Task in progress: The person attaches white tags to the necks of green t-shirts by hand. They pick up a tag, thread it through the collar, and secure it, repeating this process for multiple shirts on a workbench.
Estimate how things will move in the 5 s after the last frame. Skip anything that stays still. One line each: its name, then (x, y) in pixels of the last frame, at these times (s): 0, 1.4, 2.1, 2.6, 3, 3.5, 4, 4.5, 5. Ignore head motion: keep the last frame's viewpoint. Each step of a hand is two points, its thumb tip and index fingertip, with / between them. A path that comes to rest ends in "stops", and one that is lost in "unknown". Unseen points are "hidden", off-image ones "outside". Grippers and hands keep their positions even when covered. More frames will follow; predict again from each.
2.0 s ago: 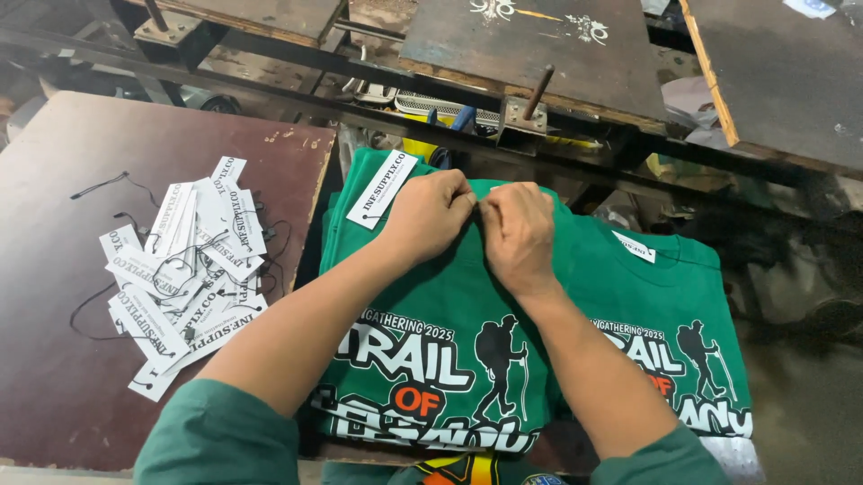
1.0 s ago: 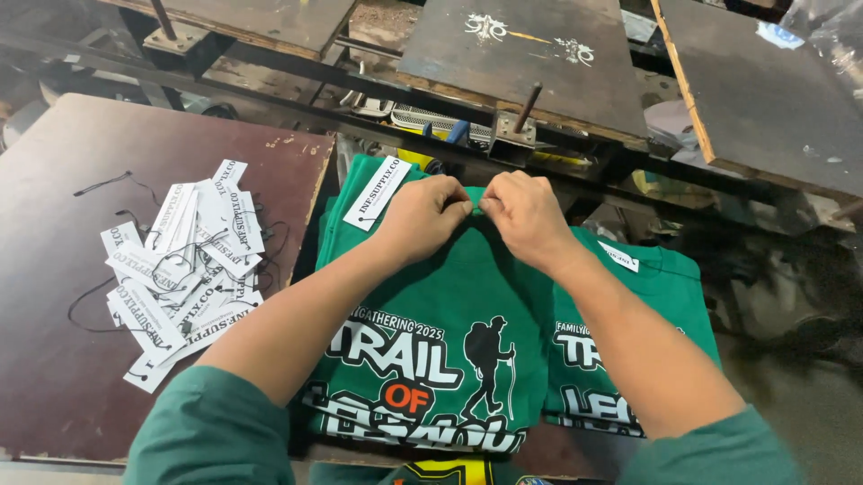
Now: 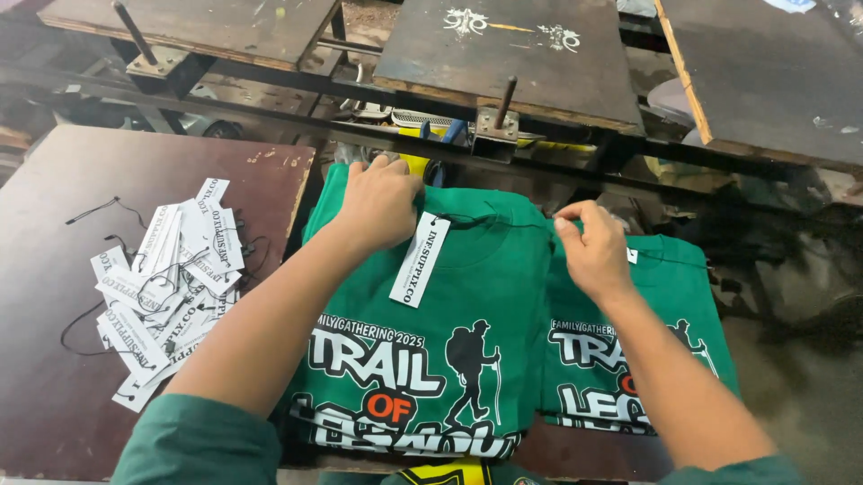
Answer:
green printed t-shirt: (418, 317) (426, 326) (435, 317) (440, 318) (443, 316) (443, 315) (428, 304) (493, 289) (623, 300)
white hang tag with black string: (419, 259) (412, 245) (430, 248) (430, 248) (430, 248) (430, 248) (420, 245) (484, 229) (618, 250)
left hand: (408, 207)/(417, 196) (538, 261)/(521, 235) (496, 400)/(496, 388) (465, 380)/(474, 361) (520, 400)/(510, 382) (495, 394)/(503, 358) (479, 414)/(496, 392) (444, 387)/(477, 348) (631, 377)/(642, 349)
right hand: (561, 221)/(562, 218) (539, 244)/(542, 223) (581, 291)/(571, 283) (585, 343)/(564, 274) (588, 349)/(571, 284) (575, 320)/(565, 261) (517, 246)/(543, 202) (587, 227)/(615, 179) (692, 245)/(718, 204)

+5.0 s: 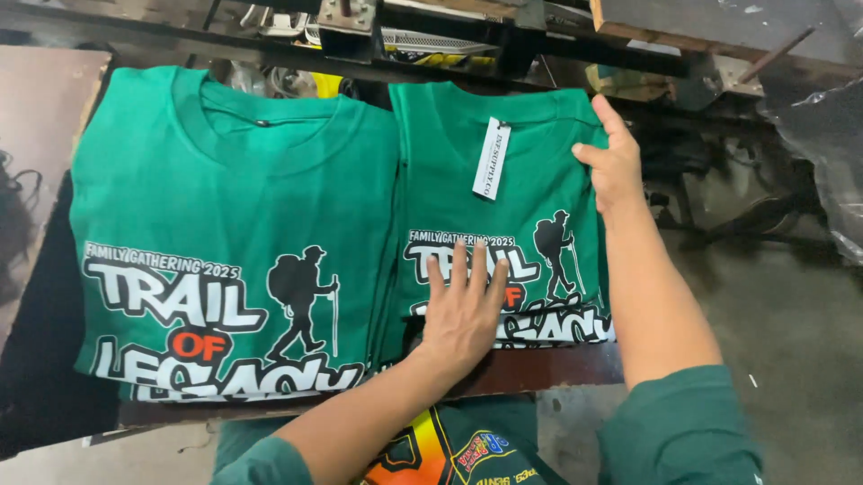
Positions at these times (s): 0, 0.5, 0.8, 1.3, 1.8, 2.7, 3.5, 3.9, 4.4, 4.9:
green printed t-shirt: (499, 216) (519, 236) (516, 239) (436, 234) stops
white hang tag with black string: (492, 159) (509, 183) stops
left hand: (494, 295)/(504, 264) (521, 304)/(536, 280) (522, 359)/(526, 298) (425, 283)/(407, 219) outside outside outside unknown
right hand: (575, 149)/(601, 99) (589, 174)/(611, 131) (602, 181)/(627, 153) (506, 175)/(518, 141) (17, 73)/(17, 65) outside outside outside outside (9, 181)/(0, 133)

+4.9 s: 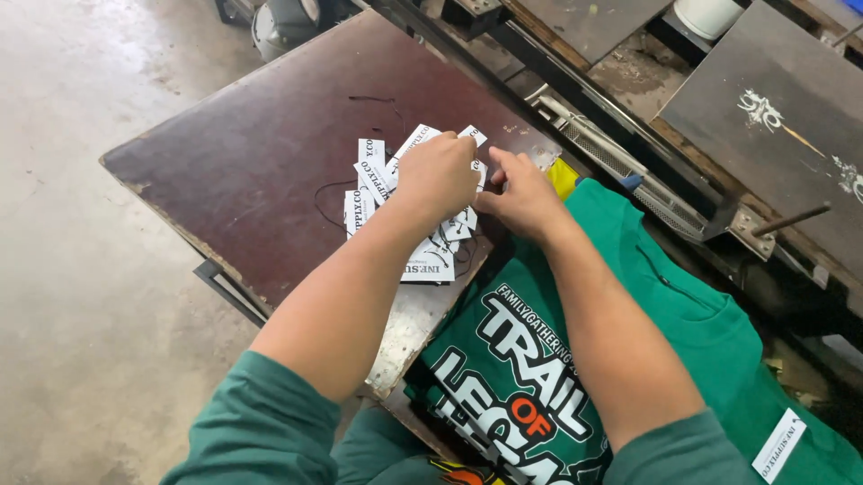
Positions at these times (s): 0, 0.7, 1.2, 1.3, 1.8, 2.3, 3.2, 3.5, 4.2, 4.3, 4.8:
white hang tag with black string: hidden (484, 166) (470, 161) (472, 157) (473, 143) (567, 146) (605, 313) (642, 317) stops
left hand: (469, 175)/(464, 163) (486, 181)/(483, 179) (479, 173)/(482, 169) (481, 169)/(488, 163) (486, 148)/(490, 140) (578, 136)/(572, 141) (592, 312)/(552, 314) (747, 336)/(747, 297) (673, 255)/(668, 254) (667, 253)/(663, 253) (665, 272)/(658, 271)
right hand: (473, 201)/(483, 165) (502, 158)/(508, 149) (491, 165)/(476, 168) (491, 169)/(476, 167) (501, 166)/(492, 166) (606, 204)/(567, 190) (791, 330)/(804, 314) (746, 317)/(751, 307) (668, 282)/(671, 281) (670, 273)/(674, 277) (676, 285)/(687, 278)

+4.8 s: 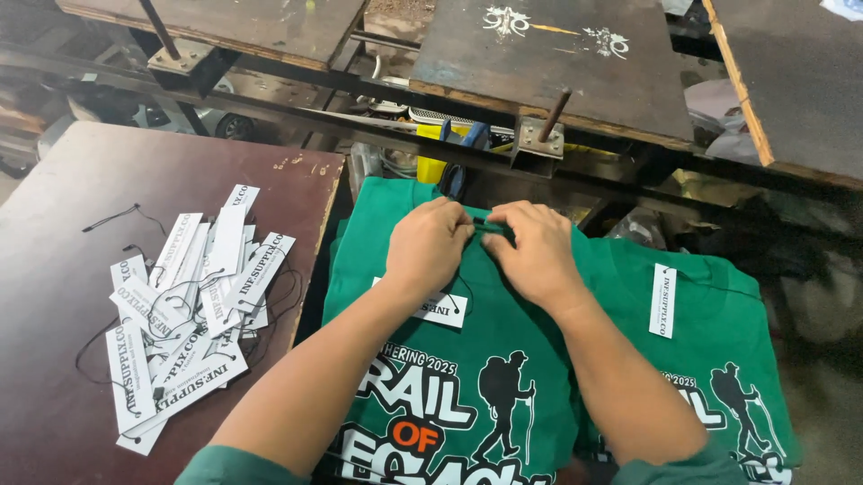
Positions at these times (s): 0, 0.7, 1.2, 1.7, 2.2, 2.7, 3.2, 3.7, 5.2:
left hand: (468, 230)/(463, 231) (464, 221)/(464, 222) (461, 219)/(463, 221) (468, 211)/(468, 211) (468, 217)/(472, 217) (472, 218)/(472, 218) stops

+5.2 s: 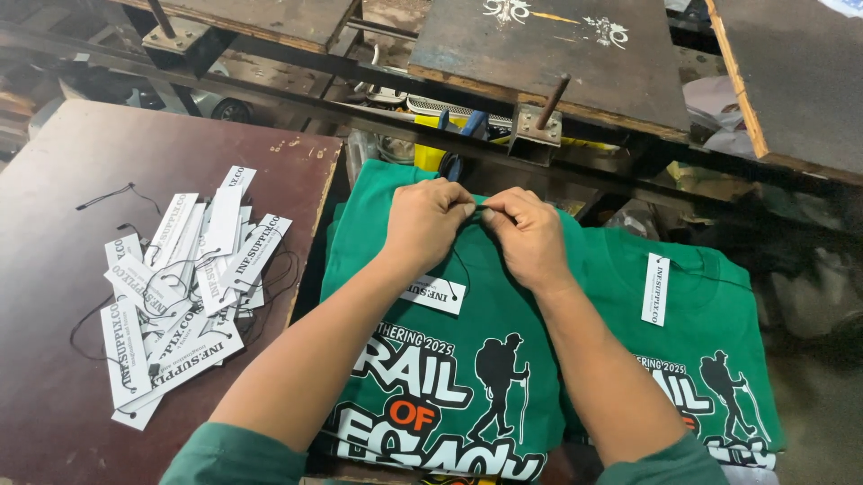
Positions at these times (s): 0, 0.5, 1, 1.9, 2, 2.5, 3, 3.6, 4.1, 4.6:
right hand: (483, 211)/(480, 212) (482, 212)/(480, 216) (481, 211)/(478, 216) (480, 213)/(479, 219) (480, 214)/(480, 218) (480, 211)/(479, 217) (479, 213)/(479, 220) (482, 216)/(479, 215) (484, 223)/(485, 196) (505, 206)/(502, 208)

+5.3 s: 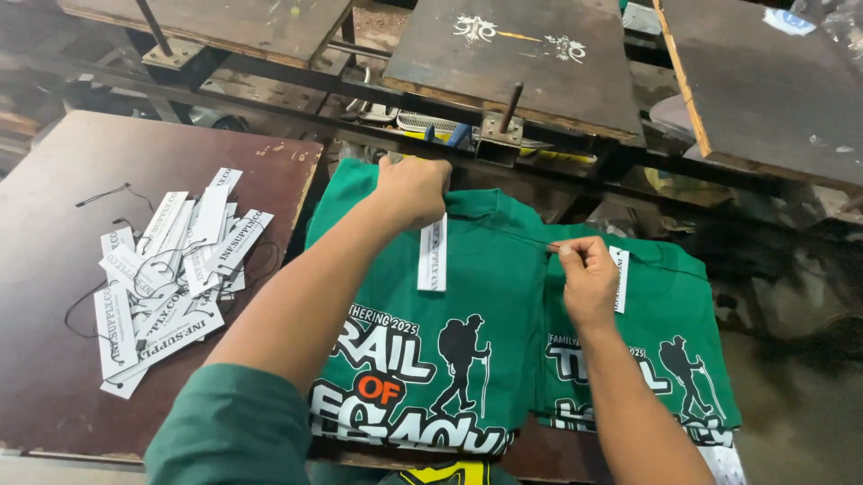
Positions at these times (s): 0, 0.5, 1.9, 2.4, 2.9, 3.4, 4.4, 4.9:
green printed t-shirt: (421, 310) (423, 304) (423, 304) (423, 303) (418, 309) (421, 309) (639, 303) (633, 326)
white hang tag with black string: (433, 251) hidden (450, 244) (450, 244) (448, 242) (447, 238) (646, 250) (642, 269)
left hand: (429, 201)/(441, 197) (482, 243)/(469, 225) (478, 445)/(503, 402) (465, 387)/(483, 364) (475, 452)/(510, 408) (454, 434)/(484, 397) (640, 395)/(665, 365) (666, 423)/(670, 388)
right hand: (565, 247)/(562, 251) (563, 259)/(559, 261) (551, 347)/(550, 341) (556, 379)/(556, 338) (526, 303)/(535, 256) (513, 265)/(534, 226) (716, 267)/(743, 223) (703, 289)/(712, 252)

